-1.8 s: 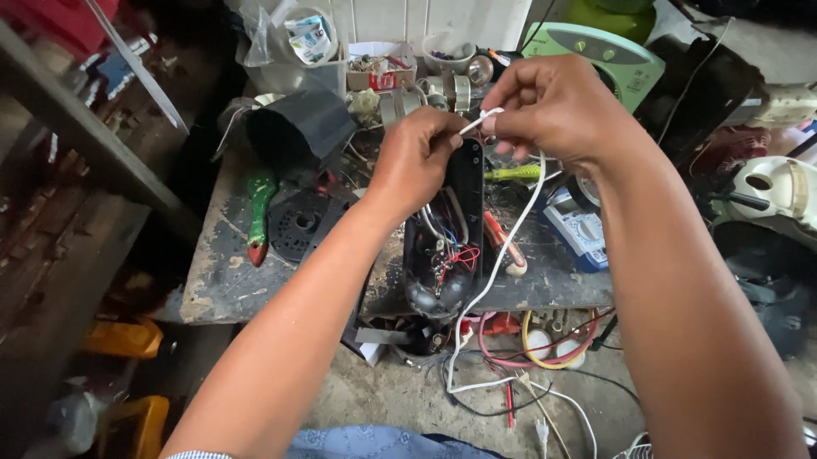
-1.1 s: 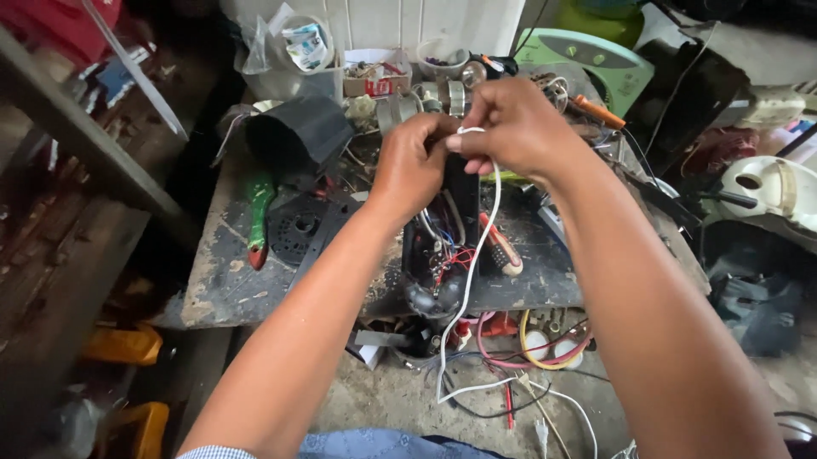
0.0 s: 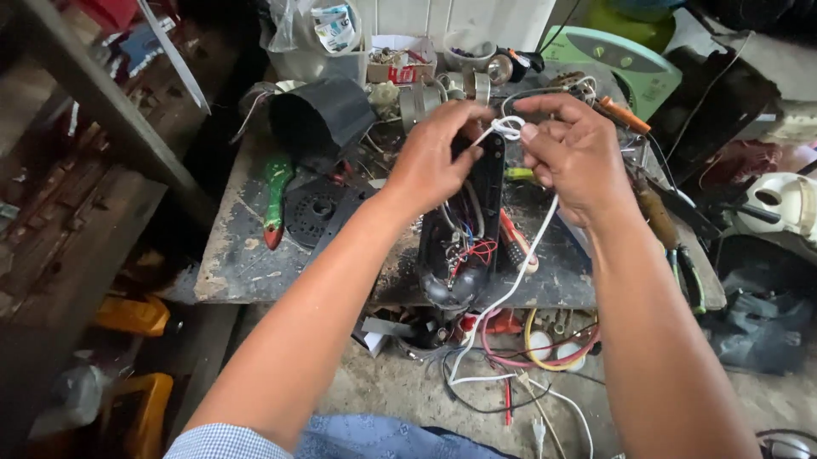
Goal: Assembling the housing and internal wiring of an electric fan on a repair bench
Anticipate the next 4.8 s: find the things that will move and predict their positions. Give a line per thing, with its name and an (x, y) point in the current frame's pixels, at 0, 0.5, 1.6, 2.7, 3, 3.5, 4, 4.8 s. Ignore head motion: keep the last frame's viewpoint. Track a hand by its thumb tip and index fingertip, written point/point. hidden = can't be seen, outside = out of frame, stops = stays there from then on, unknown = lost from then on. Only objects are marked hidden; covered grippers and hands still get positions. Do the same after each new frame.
white power cord: (534, 246) (526, 251) (505, 241) (542, 242) (535, 239) (534, 240) (523, 243) (524, 253)
left hand: (486, 154)/(495, 121) (469, 134)/(472, 132) (509, 158)/(494, 129) (500, 163)/(514, 132) (517, 164)/(511, 142) (485, 150)/(507, 125) (487, 155)/(500, 148) (517, 196)/(489, 173)
right hand: (523, 130)/(523, 106) (488, 175)/(489, 138) (508, 126)/(498, 151) (514, 153)/(507, 140) (520, 158)/(514, 150) (509, 152)/(507, 142) (502, 149)/(506, 154) (501, 169)/(508, 164)

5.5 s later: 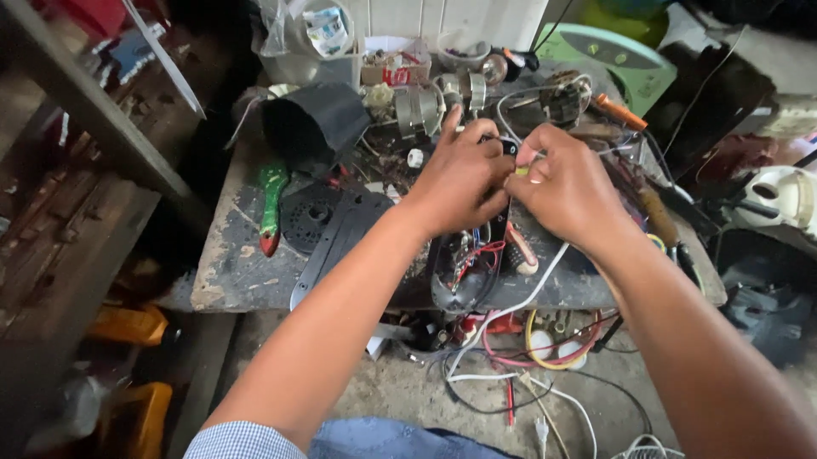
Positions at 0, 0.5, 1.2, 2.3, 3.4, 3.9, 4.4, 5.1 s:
white power cord: (546, 275) (530, 280) (547, 273) (544, 234) (491, 234) (502, 217) (510, 230) (476, 234)
black fan housing with wiring: (471, 237) (468, 231) (469, 227) (465, 218) (448, 220) (453, 221) (448, 220) (441, 223)
left hand: (504, 192)/(501, 186) (495, 184)/(493, 182) (501, 189)/(491, 190) (454, 159)/(472, 119) (473, 147)/(459, 129) (477, 142)/(468, 134) (478, 139)/(474, 141) (463, 145)/(472, 135)
right hand: (512, 183)/(524, 170) (516, 193)/(497, 188) (519, 192)/(505, 190) (519, 135)/(512, 133) (479, 135)/(483, 136) (479, 125)/(480, 137) (485, 127)/(498, 144) (470, 156)/(476, 164)

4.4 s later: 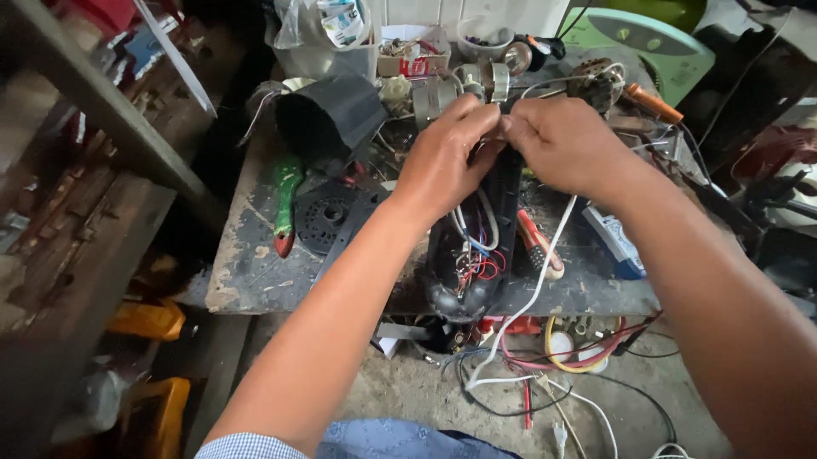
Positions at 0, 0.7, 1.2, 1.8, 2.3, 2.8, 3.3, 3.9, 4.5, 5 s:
white power cord: (550, 252) (530, 259) (527, 248) (518, 245) (505, 287) (508, 287) (515, 276) (495, 336) stops
black oblong cover plate: (357, 224) (357, 224) (357, 224) (357, 224) (357, 224) (357, 224) (357, 224) (357, 224) (351, 271) (356, 268)
left hand: (503, 139)/(500, 141) (487, 145)/(497, 134) (479, 146)/(461, 128) (466, 142)/(455, 131) (479, 143)/(479, 122) (488, 140)/(484, 122) (500, 141)/(494, 128) (492, 159)/(486, 105) (343, 220)/(338, 201) (340, 259)/(303, 226)
right hand: (510, 125)/(524, 144) (495, 157)/(501, 166) (491, 133)/(492, 139) (465, 111)/(485, 131) (490, 117)/(490, 124) (491, 136)/(485, 147) (530, 160)/(524, 173) (518, 180)/(508, 187) (452, 265)/(491, 233) (443, 245)/(478, 240)

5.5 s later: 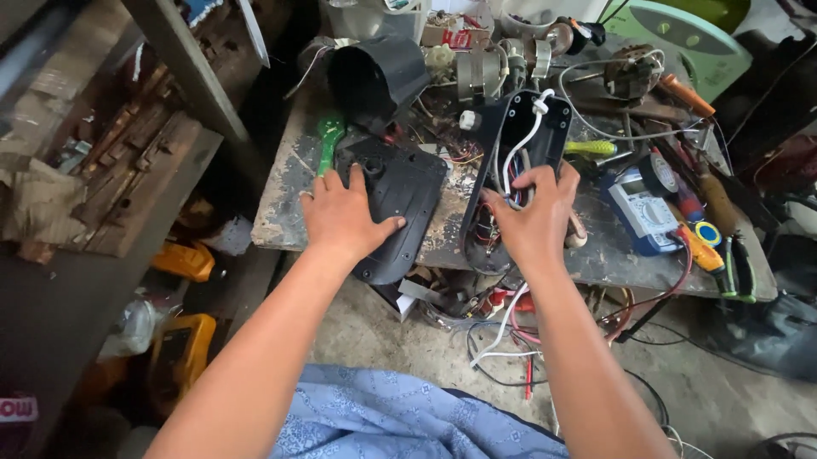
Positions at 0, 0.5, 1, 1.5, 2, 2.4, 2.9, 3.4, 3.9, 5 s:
black oblong cover plate: (401, 213) (394, 215) (538, 183) (528, 172) (420, 124) (410, 145) (379, 189) (452, 265) (463, 259) (519, 235)
black fan housing with wiring: (516, 179) (547, 164) stops
left hand: (400, 219)/(351, 168) (385, 209)/(366, 200) (502, 209)/(488, 197) (492, 200)/(486, 189) (379, 150)/(381, 146) (360, 162)/(371, 155) (361, 203)/(436, 202) (467, 234)/(488, 253) (481, 216)/(501, 252) (508, 169)/(523, 191)
right hand: (486, 199)/(521, 194) (552, 224)/(558, 212) (562, 237)/(556, 226) (541, 256)/(553, 231) (504, 279)/(510, 285) (519, 285)/(522, 293) (543, 271)/(541, 269) (558, 222)/(552, 207) (548, 216)/(533, 208) (547, 229)/(529, 227)

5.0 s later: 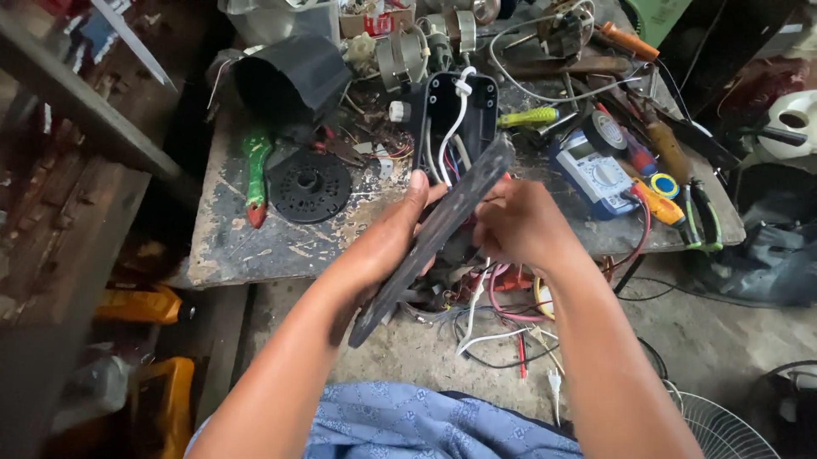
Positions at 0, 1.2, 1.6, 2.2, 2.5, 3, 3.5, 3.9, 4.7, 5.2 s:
black oblong cover plate: (437, 238) (415, 236) (432, 242) (476, 254) (476, 258) (480, 260) (444, 288) (423, 251) (408, 376) (411, 373)
left hand: (416, 166)/(452, 182) (409, 168)/(450, 219) (425, 183)/(433, 243) (425, 201)/(442, 178) (423, 211)/(443, 188) (428, 203)/(435, 196) (417, 227)/(426, 218) (405, 208)/(411, 190) (412, 294)/(420, 297) (419, 308)/(442, 303)
right hand: (486, 217)/(469, 218) (475, 195)/(462, 194) (478, 196)/(476, 202) (453, 190)/(439, 191) (460, 187)/(443, 181) (448, 189)/(446, 186) (465, 177)/(457, 156) (434, 207)/(426, 178) (517, 324)/(514, 349) (433, 272)/(420, 279)

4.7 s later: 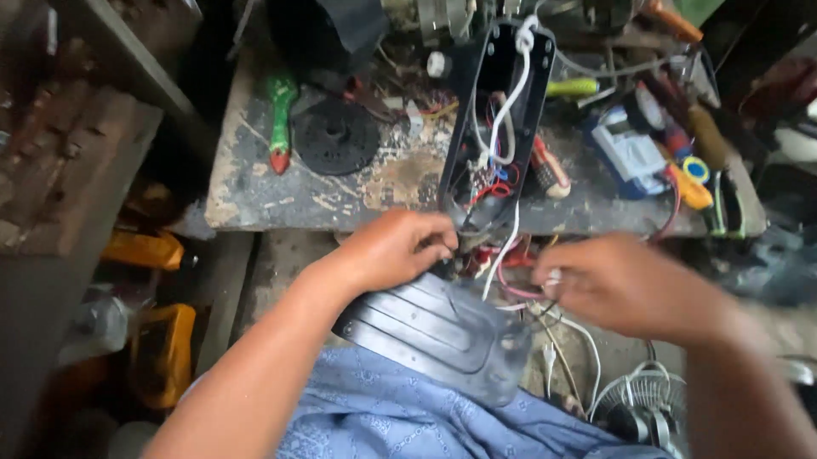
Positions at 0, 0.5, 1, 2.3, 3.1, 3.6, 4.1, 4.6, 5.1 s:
black oblong cover plate: (434, 331) (435, 329) (416, 351) (442, 291) (487, 140) (516, 120) (503, 128) stops
left hand: (444, 252)/(451, 255) (447, 267)/(471, 264) (442, 276)/(452, 284) (444, 212)/(428, 232) (434, 128)/(439, 138) (470, 149)/(469, 124) (463, 156)/(461, 122) (457, 155)/(457, 119) (465, 159)/(462, 121)
right hand: (554, 287)/(549, 311) (462, 233)/(448, 239) (456, 244)/(447, 245) (449, 251)/(444, 263) (543, 215)/(507, 198) (518, 177)/(526, 151) (514, 184)/(535, 150) (513, 186)/(535, 155) (514, 189)/(540, 156)

